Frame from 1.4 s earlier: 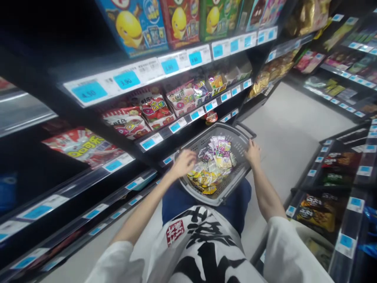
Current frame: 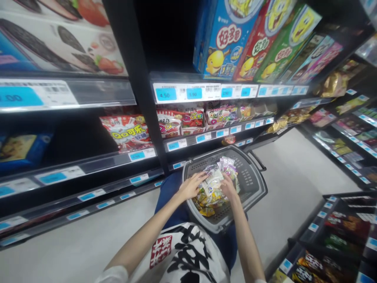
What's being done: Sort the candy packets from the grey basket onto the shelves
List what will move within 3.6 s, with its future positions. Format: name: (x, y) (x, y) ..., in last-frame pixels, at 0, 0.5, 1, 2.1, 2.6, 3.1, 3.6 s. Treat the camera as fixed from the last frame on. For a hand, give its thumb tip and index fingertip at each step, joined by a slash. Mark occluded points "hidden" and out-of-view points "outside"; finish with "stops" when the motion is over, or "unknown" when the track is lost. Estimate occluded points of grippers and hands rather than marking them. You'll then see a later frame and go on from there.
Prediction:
pale yellow candy packet: (213, 179) (207, 177) (199, 181) (199, 180) (202, 174) (199, 173) (199, 176)
left hand: (197, 188)/(208, 176) (198, 176)/(200, 178) (195, 173)/(192, 178) (194, 173)/(193, 177) (198, 176)/(197, 168) (193, 171)/(198, 168) (191, 171)/(196, 169)
right hand: (219, 180)/(219, 176) (216, 177)/(210, 186) (207, 194)/(209, 200) (206, 192)/(208, 197) (209, 184)/(209, 179) (196, 189)/(192, 188) (195, 192)/(190, 189)

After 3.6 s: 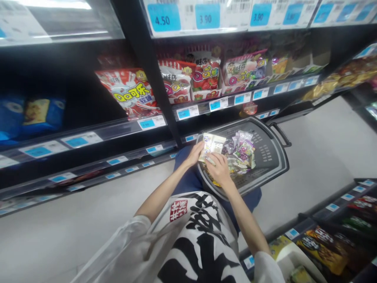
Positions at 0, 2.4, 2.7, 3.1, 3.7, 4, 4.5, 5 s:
grey shopping basket: (243, 157) (251, 156) (255, 159) (253, 157) (247, 158) stops
pale yellow candy packet: (213, 148) hidden hidden hidden (345, 276) stops
orange-yellow QQ candy packet: hidden hidden hidden hidden (226, 182) (228, 177) (231, 177) (233, 164)
left hand: (204, 143)/(210, 142) (226, 186)/(227, 183) (227, 186)/(227, 184) (226, 187)/(225, 186) (228, 186)/(228, 183) (227, 181)/(230, 174) (230, 178)/(229, 170) (229, 175)/(227, 164)

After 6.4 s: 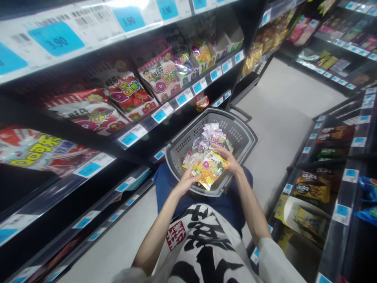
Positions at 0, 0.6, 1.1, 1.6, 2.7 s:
left hand: (203, 174)/(201, 160) (208, 178)/(205, 165) (207, 177)/(204, 167) (208, 178)/(205, 168) (212, 188)/(202, 160)
right hand: (218, 163)/(214, 153) (215, 155)/(218, 157) (214, 155)/(218, 158) (214, 156)/(217, 159) (218, 158)/(211, 156)

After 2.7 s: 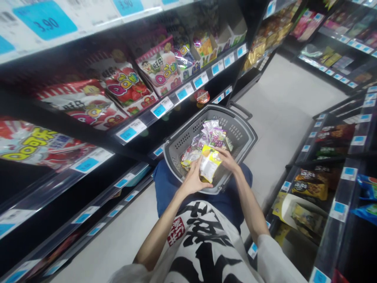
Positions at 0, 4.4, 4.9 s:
orange-yellow QQ candy packet: (210, 164) (209, 49) (205, 43)
right hand: (218, 155)/(211, 153) (205, 48)/(205, 36) (198, 44)/(201, 37)

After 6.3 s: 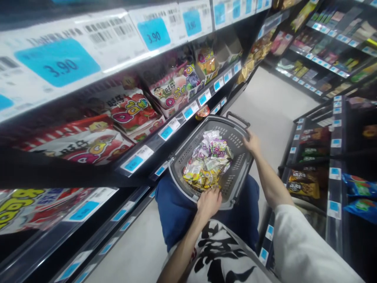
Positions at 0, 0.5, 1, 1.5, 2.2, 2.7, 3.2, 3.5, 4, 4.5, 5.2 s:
grey shopping basket: (211, 161) (210, 161) (211, 160) (215, 159) (219, 155) (223, 156) stops
purple grape QQ candy packet: (218, 146) (218, 146) (218, 146) (218, 146) (218, 146) (218, 146) (218, 146) (216, 148) (215, 148) (217, 136) (212, 133)
left hand: (220, 194)/(219, 192) (220, 196)/(219, 197) (216, 192)/(216, 192) (209, 194)/(210, 191) (208, 191)/(208, 192) (215, 173)/(213, 172) (215, 164)/(212, 164) (217, 161)/(214, 160) (217, 155)/(206, 149) (226, 143)/(208, 130) unknown
right hand: (243, 138)/(246, 130) (243, 147)/(247, 130) (246, 148)/(247, 131) (229, 137)/(232, 136) (217, 139)/(215, 139) (219, 142)/(216, 137) (217, 145)/(212, 143) (216, 144)/(216, 144) (214, 146)/(211, 148) (210, 125)/(206, 128) (210, 124)/(207, 127)

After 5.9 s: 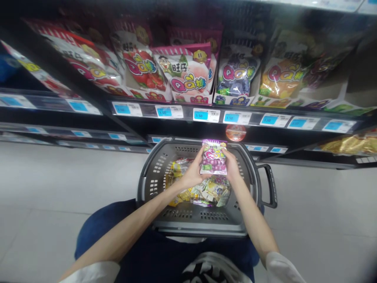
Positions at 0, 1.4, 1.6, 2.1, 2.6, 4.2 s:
purple grape QQ candy packet: (213, 157) (204, 163) (201, 161) (201, 160) (203, 165) (209, 161)
left hand: (216, 176)/(204, 145) (196, 148)/(215, 159) (190, 146)/(213, 154) (189, 145)/(213, 151) (202, 152)/(209, 149) (205, 169)/(210, 152)
right hand: (221, 149)/(218, 149) (218, 156)/(224, 160) (221, 155)/(227, 160) (223, 155)/(227, 157) (213, 161)/(210, 154) (205, 177)/(208, 149)

